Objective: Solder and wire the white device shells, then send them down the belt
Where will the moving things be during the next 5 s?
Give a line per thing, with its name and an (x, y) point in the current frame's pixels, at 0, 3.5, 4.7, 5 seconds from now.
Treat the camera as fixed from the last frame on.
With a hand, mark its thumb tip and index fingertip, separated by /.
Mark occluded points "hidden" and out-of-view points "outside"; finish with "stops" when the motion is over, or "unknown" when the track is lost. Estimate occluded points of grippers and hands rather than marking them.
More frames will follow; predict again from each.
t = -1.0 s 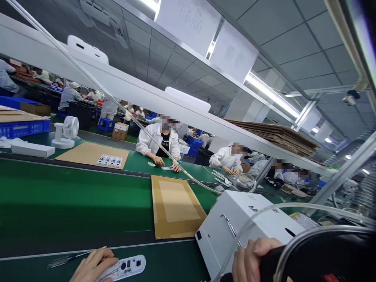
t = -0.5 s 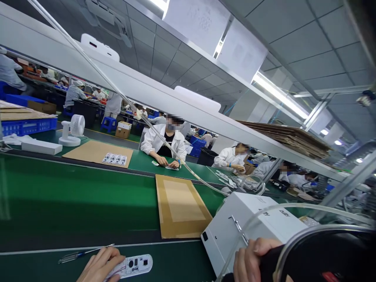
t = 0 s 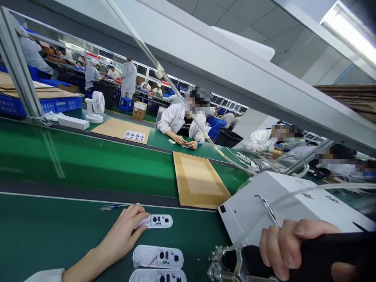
white oval device shell: (153, 222) (193, 171) stops
white oval device shell: (158, 257) (151, 259) (149, 255) (151, 254)
left hand: (145, 222)/(152, 219) (132, 268)/(138, 261) (139, 252)/(133, 265) (139, 259)/(138, 263)
right hand: (335, 258)/(302, 234) (152, 247)/(149, 255) (152, 253)/(147, 249) (152, 254)/(145, 250)

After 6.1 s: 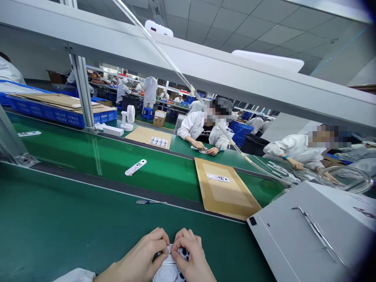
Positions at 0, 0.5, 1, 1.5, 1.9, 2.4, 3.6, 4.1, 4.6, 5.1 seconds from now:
small blue-handled screwdriver: (150, 201) (150, 201) (150, 201) (152, 201) (154, 237) (155, 248) (156, 246) (153, 245) (151, 245) (148, 245)
white oval device shell: (175, 252) (176, 252) (175, 253) (180, 253) (180, 254) (181, 254) (180, 252) (181, 253) stops
white oval device shell: (136, 167) (136, 167) (136, 167) (136, 167) (136, 167) (136, 167) (136, 167) (155, 196) (166, 213) (176, 228)
left hand: (164, 250)/(166, 261) (165, 252)/(174, 258) (167, 249)/(173, 260) (154, 201)/(157, 200) (156, 233)/(157, 243) (154, 244)/(152, 258) (189, 198)/(187, 195) unknown
right hand: (174, 247)/(175, 254) (176, 247)/(175, 254) (175, 249)/(175, 256) (174, 248)/(173, 256) (176, 248)/(174, 256) (178, 251)/(175, 256) (170, 255)/(171, 253) unknown

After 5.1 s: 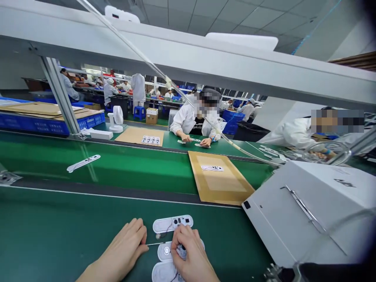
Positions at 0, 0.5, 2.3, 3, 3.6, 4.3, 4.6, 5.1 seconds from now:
small blue-handled screwdriver: (146, 245) (152, 252) (164, 246) (136, 211) stops
white oval device shell: (180, 250) (180, 251) (182, 249) (177, 242) (180, 245) (188, 246) stops
white oval device shell: (174, 272) (174, 272) (174, 272) (174, 272) (182, 273) (180, 271) (180, 271) (177, 271)
white oval device shell: (83, 163) (83, 163) (83, 163) (83, 163) (83, 163) (161, 174) (176, 212) (175, 214)
left hand: (143, 244)/(144, 248) (153, 244)/(151, 257) (156, 257)/(161, 259) (154, 217)/(162, 217) (170, 275)/(181, 258) (157, 176)/(156, 174) (162, 207)/(167, 204) (155, 271)/(161, 274)
right hand: (178, 249)/(174, 252) (178, 249)/(175, 252) (179, 251)/(175, 252) (175, 228)/(177, 236) (188, 229)/(186, 231) (210, 227)/(206, 229) (196, 234)/(196, 237) (181, 257)/(176, 262)

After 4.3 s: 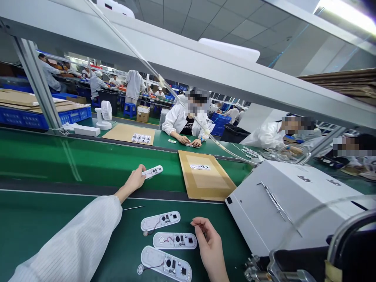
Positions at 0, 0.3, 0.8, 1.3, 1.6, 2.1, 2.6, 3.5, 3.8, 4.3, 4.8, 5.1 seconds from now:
white oval device shell: (151, 172) (165, 209) (163, 212) stops
left hand: (147, 174)/(146, 172) (151, 205)/(156, 202) (142, 267)/(148, 269) (151, 253)/(156, 264) (151, 257)/(159, 269) (149, 256)/(158, 261) (150, 263)/(152, 273) (151, 265)/(151, 278) (151, 260)/(157, 268) (152, 262)/(158, 271) (140, 225)/(144, 225) (127, 206)/(125, 214)
right hand: (196, 222)/(192, 223) (183, 229)/(183, 231) (168, 251)/(163, 257) (168, 267)/(164, 263) (166, 262)/(164, 259) (167, 265)/(163, 259) (165, 264)/(162, 258) (160, 257)/(160, 266) (160, 258)/(160, 268) (163, 261)/(160, 269) (162, 265)/(161, 274) (160, 264)/(158, 272)

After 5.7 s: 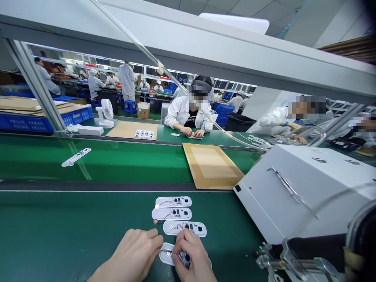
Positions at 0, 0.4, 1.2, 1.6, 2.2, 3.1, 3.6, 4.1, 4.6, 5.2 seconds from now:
black electric screwdriver: (326, 253) (326, 253) (326, 253) (326, 253) (305, 232) (263, 189) (257, 190) (280, 200) (255, 184) (249, 186)
small blue-handled screwdriver: (156, 249) (157, 250) (172, 250) (137, 204) (128, 201) stops
white oval device shell: (184, 228) (184, 228) (184, 228) (184, 228) (184, 228) (183, 239) (182, 238) (184, 250) stops
white oval device shell: (182, 256) (182, 257) (186, 261) (187, 261) (187, 262) (184, 257) (183, 257) hidden hidden hidden
white oval device shell: (76, 157) (76, 157) (76, 157) (76, 157) (76, 157) (76, 157) (76, 157) (76, 157) (156, 160) (171, 163)
left hand: (156, 244)/(154, 255) (152, 247)/(153, 257) (165, 266)/(161, 265) (140, 207)/(146, 203) (192, 270)/(191, 218) (183, 268)/(188, 235) (182, 268)/(188, 238) (166, 195)/(167, 189) (158, 164)/(153, 164) (168, 170)/(170, 167)

